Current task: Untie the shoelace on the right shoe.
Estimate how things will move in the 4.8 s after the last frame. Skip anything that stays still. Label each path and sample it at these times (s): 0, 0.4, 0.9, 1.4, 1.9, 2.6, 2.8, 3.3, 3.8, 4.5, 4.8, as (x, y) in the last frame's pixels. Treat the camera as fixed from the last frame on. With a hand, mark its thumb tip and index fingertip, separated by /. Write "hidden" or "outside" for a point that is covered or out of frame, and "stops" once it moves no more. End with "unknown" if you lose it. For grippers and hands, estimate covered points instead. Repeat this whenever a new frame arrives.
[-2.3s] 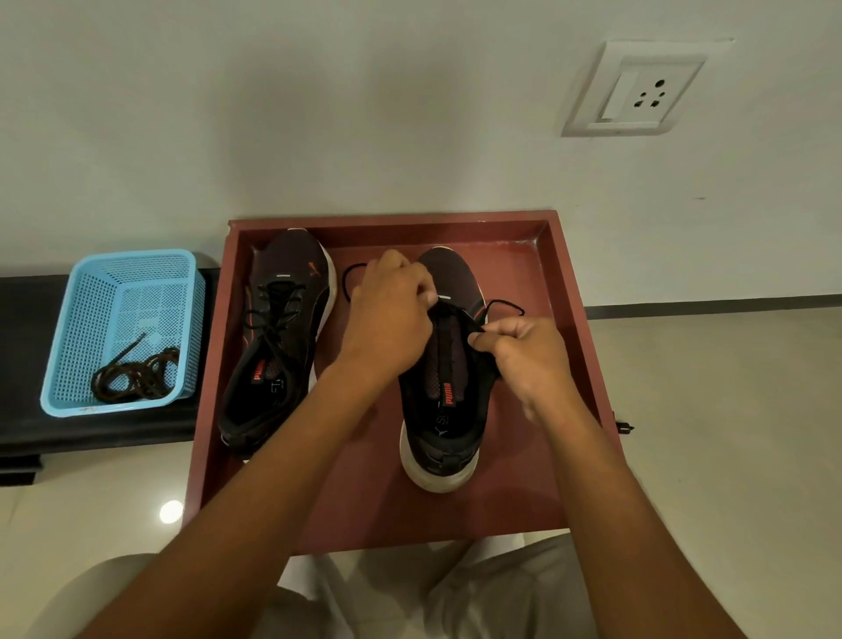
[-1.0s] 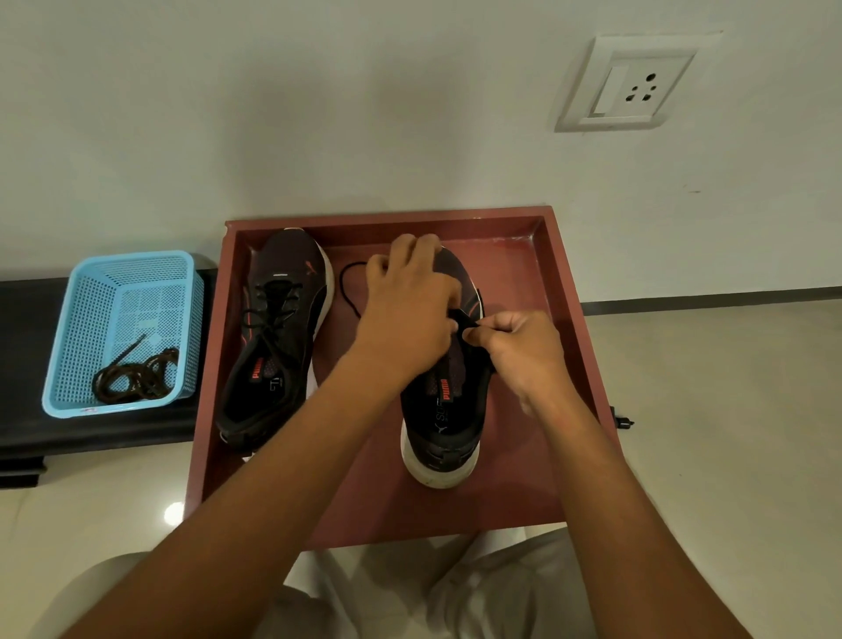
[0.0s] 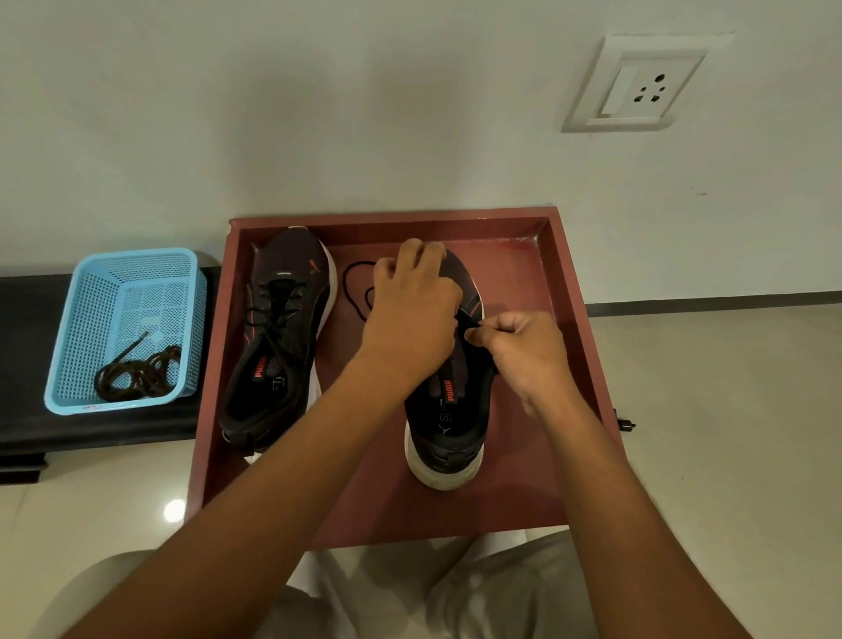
black shoelace: (463, 314) (453, 310) (420, 303) (383, 304) (387, 307) (403, 301) (404, 299) (394, 306) (405, 305) (416, 303) (400, 308)
left hand: (442, 326)/(441, 314) (430, 314)/(429, 301) (394, 283)/(388, 278) (331, 316)/(329, 292) (404, 346)/(414, 347) (399, 347)/(413, 355) (401, 345)/(414, 351) (403, 345)/(414, 353) (403, 346)/(413, 354) (403, 347)/(414, 351) (403, 346)/(416, 347)
right hand: (469, 335)/(467, 335) (467, 334)/(467, 335) (468, 333)/(466, 336) (469, 333)/(469, 334) (427, 312)/(422, 303) (492, 283)/(488, 302) (477, 284)/(474, 276) (425, 312)/(427, 310) (454, 297)/(453, 281) (494, 285)/(486, 294) (433, 310)/(433, 296)

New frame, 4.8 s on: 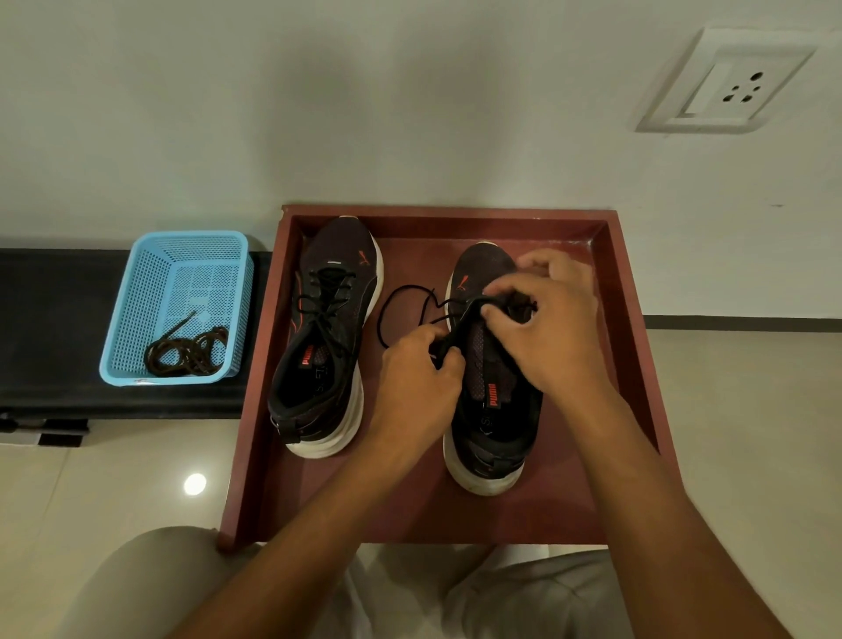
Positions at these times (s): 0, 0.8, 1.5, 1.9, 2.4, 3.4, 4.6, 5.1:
black shoelace: (450, 306) (486, 302) (483, 302) (482, 299) (429, 291) (435, 282) (475, 302) (433, 283)
left hand: (452, 345)/(466, 346) (452, 346)/(461, 347) (447, 301)/(457, 292) (455, 296)/(460, 295) (376, 274)/(381, 274) (409, 284)/(409, 257) (453, 296)/(458, 295) (403, 269)/(408, 244)
right hand: (484, 310)/(485, 295) (579, 280)/(568, 279) (501, 324)/(516, 320) (520, 320)/(516, 322) (519, 321)/(513, 321) stops

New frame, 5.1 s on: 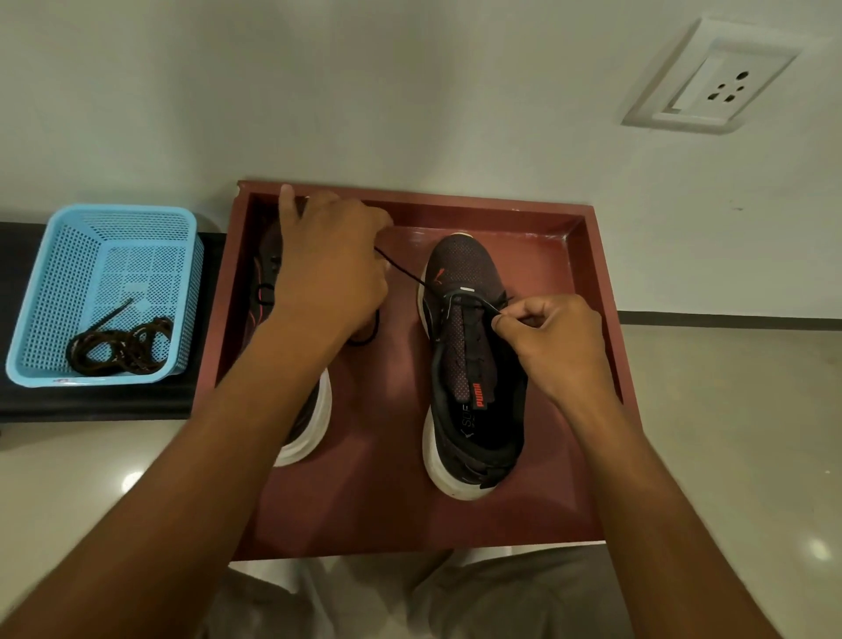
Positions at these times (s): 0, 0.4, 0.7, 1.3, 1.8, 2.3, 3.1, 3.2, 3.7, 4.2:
black shoelace: (410, 274) (453, 295) (428, 281) (377, 262) (445, 231) (534, 259) (492, 259) (480, 265) (538, 252) (552, 280)
left hand: (378, 258)/(384, 230) (426, 297)/(430, 296) (401, 264)/(401, 264) (390, 205)/(398, 206) (430, 233)/(439, 234) (469, 299)/(474, 306) (472, 237)/(487, 237) (464, 233)/(478, 234) (456, 260)/(458, 272) (509, 297)/(505, 313)
right hand: (497, 316)/(491, 319) (496, 316)/(491, 319) (494, 317)/(490, 323) (497, 290)/(499, 287) (476, 237)/(466, 246) (606, 208)/(598, 199) (504, 237)/(478, 242) (494, 240)/(466, 248) (576, 226)/(558, 210) (575, 235)/(560, 220)

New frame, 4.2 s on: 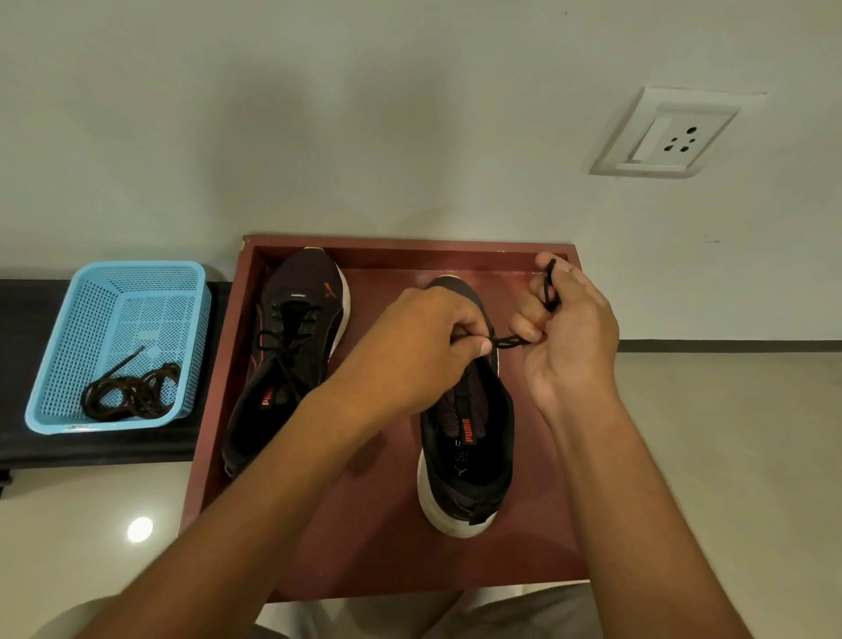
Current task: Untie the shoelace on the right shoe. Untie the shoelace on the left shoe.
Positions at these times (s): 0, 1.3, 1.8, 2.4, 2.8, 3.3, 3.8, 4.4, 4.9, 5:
black shoelace: (529, 320) (563, 318) (456, 311) (542, 307) (564, 336) (546, 296) (536, 288) (527, 280) (532, 294) (533, 297)
left hand: (488, 337)/(485, 353) (504, 354)/(511, 377) (428, 285)/(433, 292) (474, 328)/(481, 343) (514, 362)/(514, 372) (481, 333)/(495, 335) (467, 331)/(481, 337) (465, 341)/(479, 339) (441, 319)/(444, 280) (430, 313)/(425, 263)
right hand: (549, 277)/(534, 264) (597, 291)/(592, 291) (479, 274)/(458, 307) (587, 268)/(570, 277) (596, 266)/(579, 282) (541, 292)/(526, 295) (536, 295)/(534, 286) (537, 306)/(531, 285) (493, 287)/(502, 260) (481, 278)/(491, 249)

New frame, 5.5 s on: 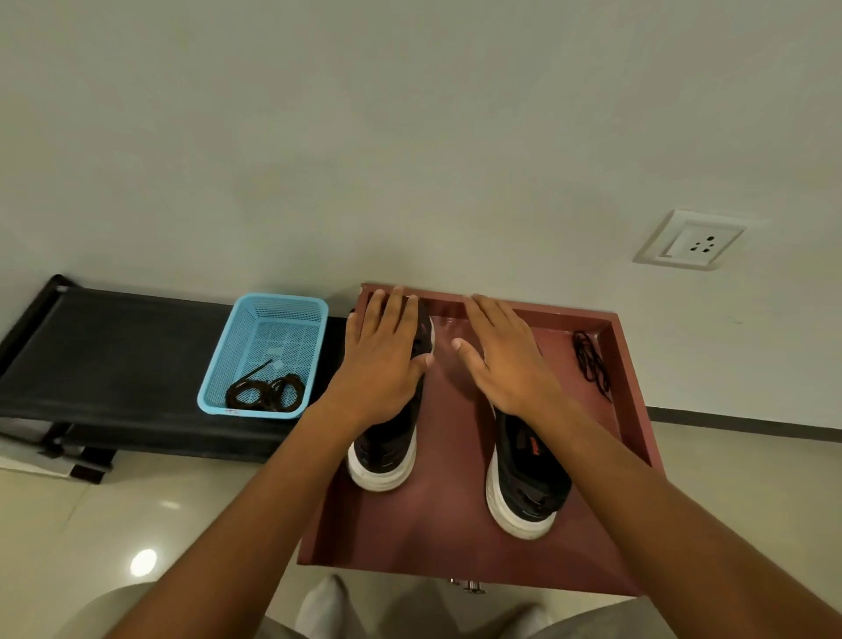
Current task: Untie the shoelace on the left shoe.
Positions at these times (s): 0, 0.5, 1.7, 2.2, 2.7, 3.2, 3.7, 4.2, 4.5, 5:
black running shoe: (391, 415) (381, 398) (406, 429) stops
black shoelace: (397, 358) (397, 358) (397, 358) (397, 358) (429, 403) (423, 404) (414, 392) (414, 398) (415, 390) (407, 387)
left hand: (425, 347)/(405, 290) (365, 374)/(359, 362) (400, 432)/(399, 432) (406, 427)/(398, 409) (426, 428)/(436, 413) (418, 415)/(422, 400) (388, 371)/(385, 365) (349, 330)/(347, 330) (365, 345)/(361, 346) (399, 336)/(404, 316)
right hand: (455, 338)/(468, 295) (387, 370)/(403, 335) (424, 433)/(423, 417) (421, 428)/(424, 401) (437, 408)/(426, 411) (432, 406)/(427, 408) (451, 400)/(448, 404) (511, 350)/(503, 355) (486, 355)/(478, 357) (456, 366)/(447, 349)

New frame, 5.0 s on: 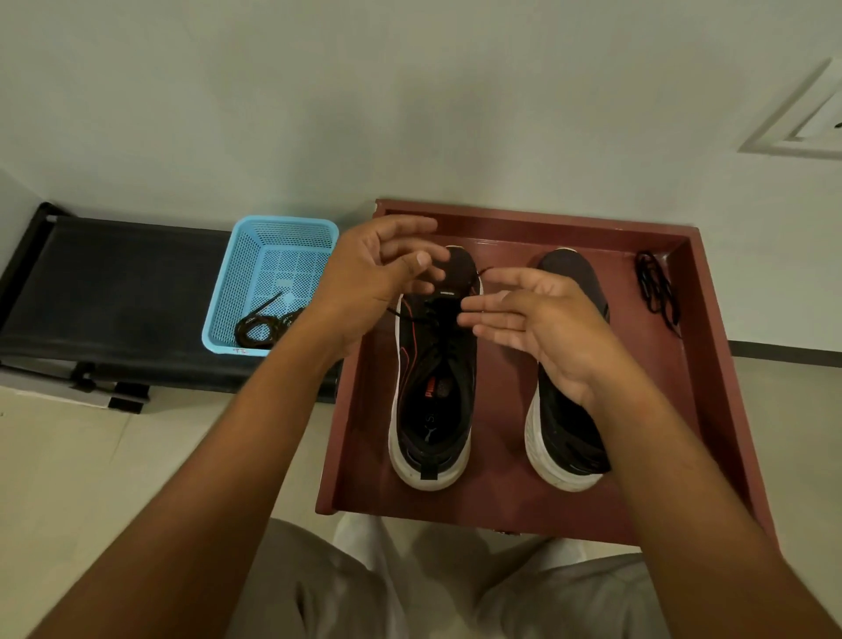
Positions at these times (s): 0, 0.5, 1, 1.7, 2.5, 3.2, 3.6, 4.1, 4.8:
black shoelace: (434, 323) (440, 331) (442, 332) (441, 330) (441, 330) (441, 330) (441, 330) (460, 342) (441, 328)
left hand: (423, 261)/(429, 236) (430, 334)/(437, 327) (406, 340)/(410, 336) (436, 373)/(427, 364) (419, 366)/(405, 361) (399, 358)/(385, 351) (426, 366)/(405, 349) (465, 360)/(473, 335) (419, 324)/(410, 322)
right hand: (496, 298)/(484, 277) (451, 327)/(458, 308) (471, 336)/(476, 312) (443, 374)/(462, 369) (463, 365)/(476, 368) (482, 359)/(492, 360) (468, 365)/(486, 368) (483, 364)/(485, 378) (484, 364)/(487, 375)

